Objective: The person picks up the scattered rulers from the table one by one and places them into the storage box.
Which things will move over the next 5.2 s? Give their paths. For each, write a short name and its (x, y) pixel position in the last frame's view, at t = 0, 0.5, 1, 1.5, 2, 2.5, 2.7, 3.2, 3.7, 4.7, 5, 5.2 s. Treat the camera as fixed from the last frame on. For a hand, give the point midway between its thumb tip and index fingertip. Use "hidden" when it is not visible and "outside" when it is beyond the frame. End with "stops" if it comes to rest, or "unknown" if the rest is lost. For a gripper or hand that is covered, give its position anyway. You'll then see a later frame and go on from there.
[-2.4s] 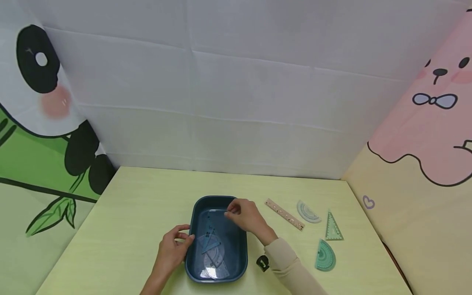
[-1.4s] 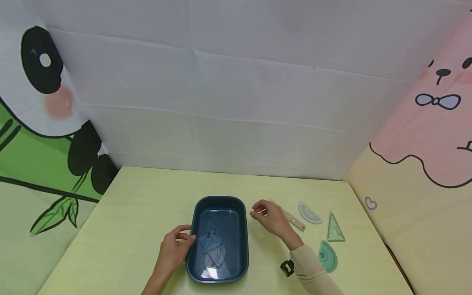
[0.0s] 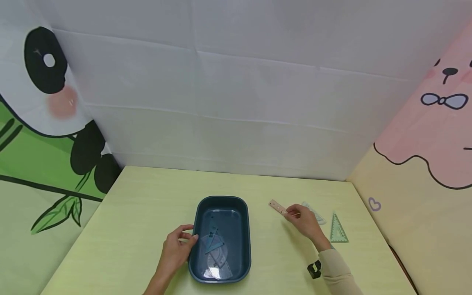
pink translucent straight ruler: (282, 210) (282, 210) (282, 210) (287, 214) stops
right hand: (279, 213) (286, 215) (289, 217) stops

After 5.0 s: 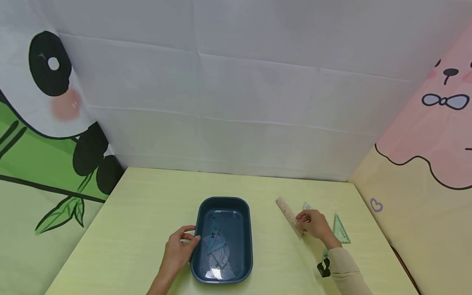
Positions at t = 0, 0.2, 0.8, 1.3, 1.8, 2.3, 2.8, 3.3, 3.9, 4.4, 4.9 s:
pink translucent straight ruler: (290, 217) (288, 216) (284, 211) (280, 208) (275, 205) (267, 206) (256, 210) (249, 214) (239, 218) (234, 224) (229, 228)
right hand: (290, 222) (289, 220) (284, 215) (280, 213) (275, 211) (267, 211) (257, 214) (249, 216) (239, 221) (233, 224) (229, 229)

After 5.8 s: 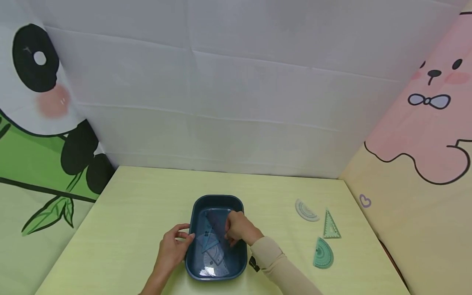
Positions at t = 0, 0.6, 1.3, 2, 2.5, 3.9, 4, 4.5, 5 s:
right hand: (221, 235) (221, 236) (221, 230) (219, 231) (220, 225) (235, 213) (237, 213) (248, 212) (256, 213)

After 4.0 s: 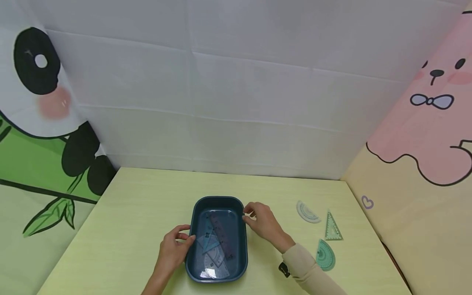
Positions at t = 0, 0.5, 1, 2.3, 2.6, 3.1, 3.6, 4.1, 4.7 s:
right hand: (237, 214) (248, 214) (257, 214) (280, 211) (285, 211) (291, 210) (296, 211) (299, 212) (301, 213)

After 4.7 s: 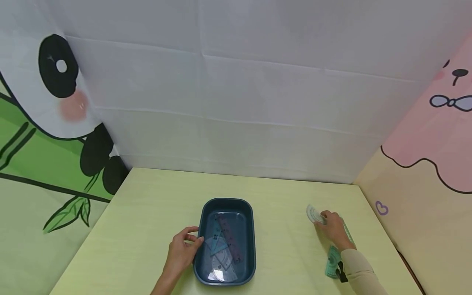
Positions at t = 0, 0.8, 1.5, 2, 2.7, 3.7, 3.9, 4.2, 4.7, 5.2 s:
clear pale blue protractor: (315, 216) (315, 216) (315, 216) (317, 220) (318, 222) (316, 221) (313, 220) (309, 219) (302, 218) (294, 215)
right hand: (311, 217) (312, 217) (312, 217) (314, 219) (316, 219) (312, 215) (310, 215) (307, 214) (300, 212) (293, 210)

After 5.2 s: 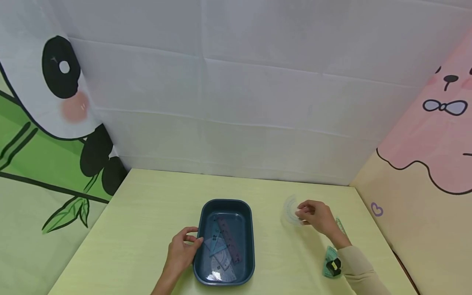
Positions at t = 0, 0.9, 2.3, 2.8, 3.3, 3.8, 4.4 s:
clear pale blue protractor: (293, 211) (274, 211) (246, 219) (237, 225) (230, 232) (224, 240) (218, 251)
right hand: (291, 211) (272, 212) (246, 220) (238, 224) (232, 230) (225, 238) (218, 248)

